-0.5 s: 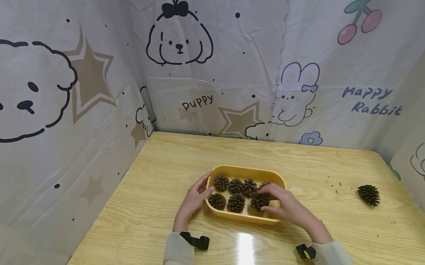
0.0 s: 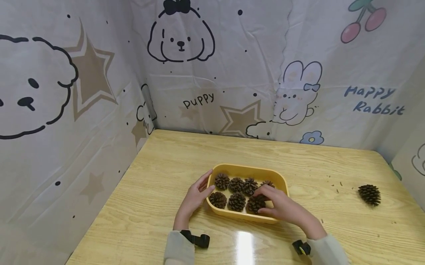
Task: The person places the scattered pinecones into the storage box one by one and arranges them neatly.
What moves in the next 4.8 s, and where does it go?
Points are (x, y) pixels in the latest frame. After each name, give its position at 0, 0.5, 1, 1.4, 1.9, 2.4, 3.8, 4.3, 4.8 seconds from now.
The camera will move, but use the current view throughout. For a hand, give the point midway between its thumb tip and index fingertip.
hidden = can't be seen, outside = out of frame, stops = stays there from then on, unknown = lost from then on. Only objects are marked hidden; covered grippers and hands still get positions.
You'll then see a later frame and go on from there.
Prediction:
right hand: (253, 202) (250, 202) (250, 201) (257, 199) (278, 187) (306, 181) (377, 188) (373, 190) (367, 190)

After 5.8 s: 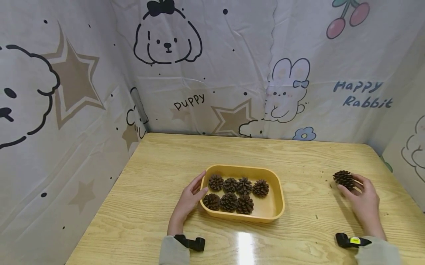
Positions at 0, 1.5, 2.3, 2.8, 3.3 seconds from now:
dark brown pinecone: (344, 180) (291, 179) (270, 195) (263, 202) (262, 205)
right hand: (341, 177) (291, 179) (269, 194) (261, 201) (260, 203)

